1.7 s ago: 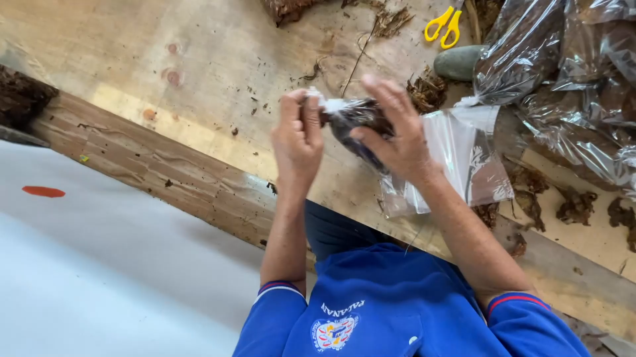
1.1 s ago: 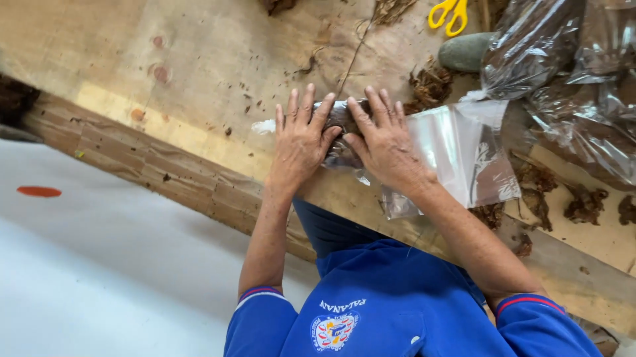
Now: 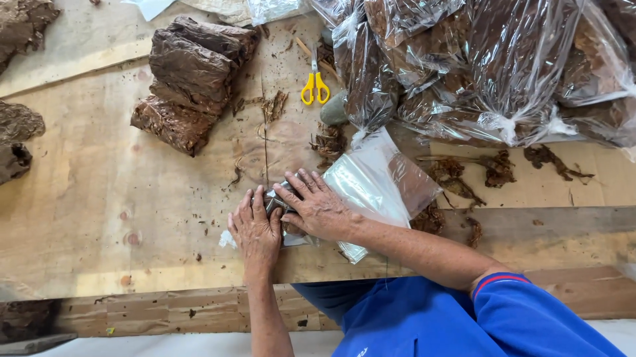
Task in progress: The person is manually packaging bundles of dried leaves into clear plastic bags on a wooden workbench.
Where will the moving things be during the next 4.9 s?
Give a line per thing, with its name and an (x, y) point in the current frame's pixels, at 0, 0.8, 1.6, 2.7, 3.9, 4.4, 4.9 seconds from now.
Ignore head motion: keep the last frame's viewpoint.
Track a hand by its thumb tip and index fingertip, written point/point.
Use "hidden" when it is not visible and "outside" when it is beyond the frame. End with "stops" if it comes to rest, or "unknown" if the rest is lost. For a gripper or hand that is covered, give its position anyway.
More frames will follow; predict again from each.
knotted plastic bag of dried leaves: (276, 210) (251, 208) (271, 53) hidden hidden hidden hidden
clear plastic bag: hidden hidden hidden hidden (405, 147) (407, 135) (409, 123)
stack of clear plastic bags: (373, 193) (373, 193) (362, 203) (369, 192) (356, 198) (367, 191) (367, 191)
left hand: (281, 210)/(260, 187) (270, 208)/(256, 202) (274, 73)/(255, 61) (327, 147)/(329, 141) (318, 164)/(307, 147) (335, 175)/(321, 158) (327, 163)/(318, 150)
right hand: (280, 220)/(274, 186) (272, 222)/(266, 184) (351, 165)/(346, 153) (373, 191)/(371, 179) (438, 109)/(448, 110) unknown

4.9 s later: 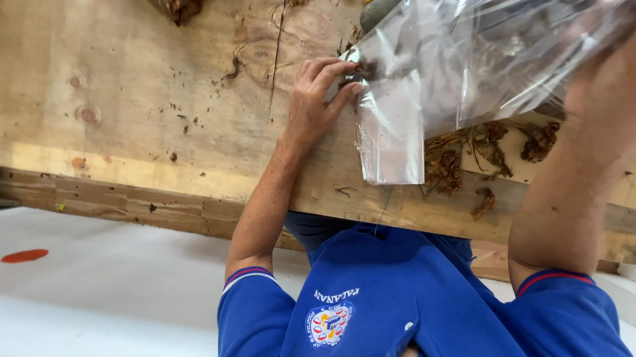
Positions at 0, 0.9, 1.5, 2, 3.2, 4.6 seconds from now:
clear plastic bag: (487, 60) (364, 40) outside (250, 43) (317, 46) (310, 57)
left hand: (358, 84)/(352, 64) (295, 15)/(313, 40) outside (136, 29)/outside (199, 79)/(243, 62) (233, 56)/(221, 40)
right hand: outside/(597, 5) (480, 27)/(517, 62) (488, 73)/outside (357, 72)/(367, 24) outside/(448, 39) (435, 10)/(448, 19)

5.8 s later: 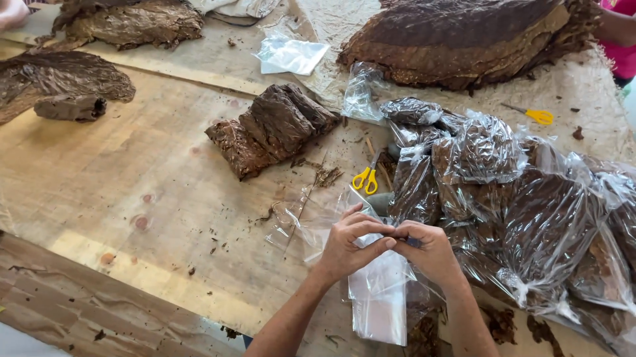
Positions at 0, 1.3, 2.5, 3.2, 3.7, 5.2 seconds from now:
clear plastic bag: (328, 230) (319, 226) (322, 249) (332, 231) (328, 235) (315, 231)
left hand: (397, 244)/(394, 231) (374, 226)/(370, 225) (389, 242)/(376, 231) (373, 223)/(370, 222) (369, 228)/(363, 224) (384, 240)/(374, 231)
right hand: (383, 245)/(389, 243) (375, 240)/(380, 247) (375, 227)/(381, 230) (397, 223)/(392, 223) (381, 232)/(377, 235) (376, 231)/(380, 234)

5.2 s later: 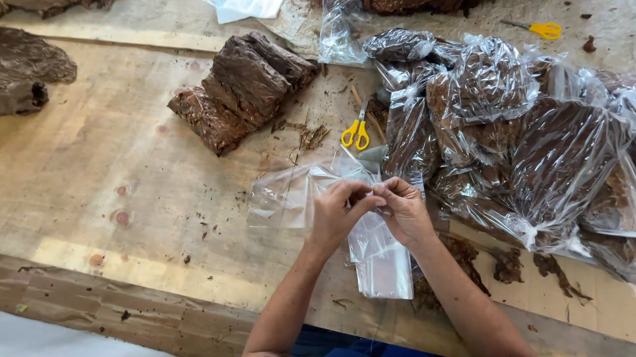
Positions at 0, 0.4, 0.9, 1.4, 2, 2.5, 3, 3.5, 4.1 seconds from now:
clear plastic bag: (308, 196) (323, 188) (368, 181) (376, 188) (376, 191) (365, 192) (357, 180) (353, 198) (343, 188)
folded bundle of dried brown leaves: (207, 120) (207, 120) (207, 120) (207, 120) (207, 120) (207, 120) (207, 120) (202, 115) (286, 231)
left hand: (383, 197)/(371, 188) (374, 189)/(368, 183) (338, 166)/(347, 169) (362, 184)/(361, 180) (362, 186)/(359, 180) (345, 176)/(331, 188) unknown
right hand: (373, 187)/(378, 188) (381, 191)/(381, 189) (397, 168)/(385, 171) (380, 183)/(391, 174) (398, 176)/(397, 183) (379, 193)/(394, 181) (377, 187)/(378, 173) (365, 194)/(368, 188) (349, 166)/(354, 157)

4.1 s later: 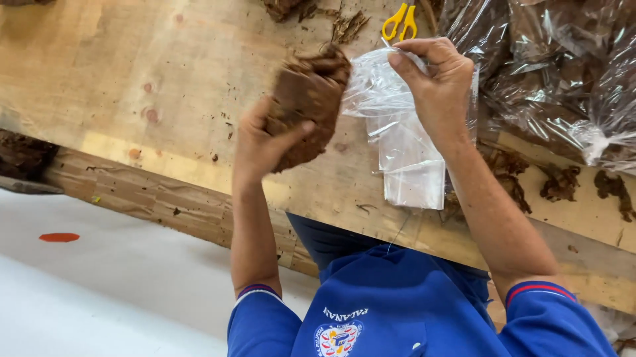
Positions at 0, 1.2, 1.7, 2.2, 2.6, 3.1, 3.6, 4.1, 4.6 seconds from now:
clear plastic bag: (380, 84) (332, 86) (334, 111) (331, 119) (341, 129) (337, 126) (309, 128) (302, 125) (330, 104)
folded bundle of dried brown leaves: (306, 109) (326, 139) (328, 144) (335, 150) (341, 150) (341, 136) (313, 137) (295, 121) (304, 134)
left hand: (311, 129)/(299, 90) (329, 135)/(305, 98) (330, 139)/(302, 110) (332, 140)/(300, 121) (334, 165)/(331, 157) (363, 203)/(341, 175) (340, 174)/(324, 156) (306, 153)/(297, 147) (308, 96)/(304, 83)
right hand: (389, 55)/(397, 44) (353, 155)/(360, 147) (354, 206)/(368, 190) (362, 171)/(389, 171) (370, 162)/(396, 165) (364, 147)/(392, 154) (339, 171)/(359, 171) (329, 201)/(345, 194) (373, 137)/(392, 48)

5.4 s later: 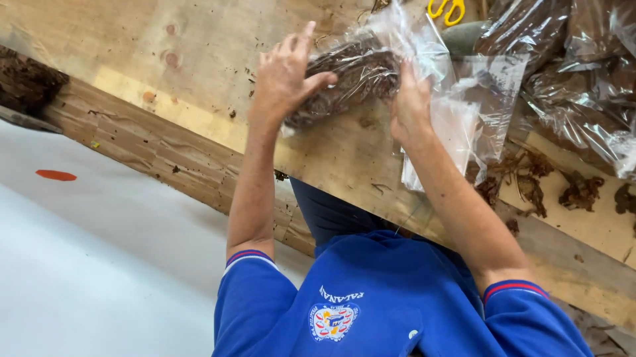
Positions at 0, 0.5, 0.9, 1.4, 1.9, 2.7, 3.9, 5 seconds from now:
clear plastic bag: (353, 74) (345, 78) (363, 81) (445, 85) (386, 147) (350, 100) (345, 109) (352, 108)
folded bundle of dried brown leaves: (343, 81) (332, 81) (353, 86) (416, 106) (381, 159) (343, 102) (335, 111) (341, 114)
left hand: (341, 80)/(312, 22) (383, 103)/(374, 56) (405, 70)/(386, 5) (496, 38)/(501, 29) unknown
right hand: (406, 60)/(407, 64) (420, 65)/(401, 62) (448, 56)/(412, 54) (421, 102)/(435, 60) (382, 103)/(409, 116) (415, 63)/(389, 59) (446, 60)/(416, 79) (439, 44)/(406, 18)

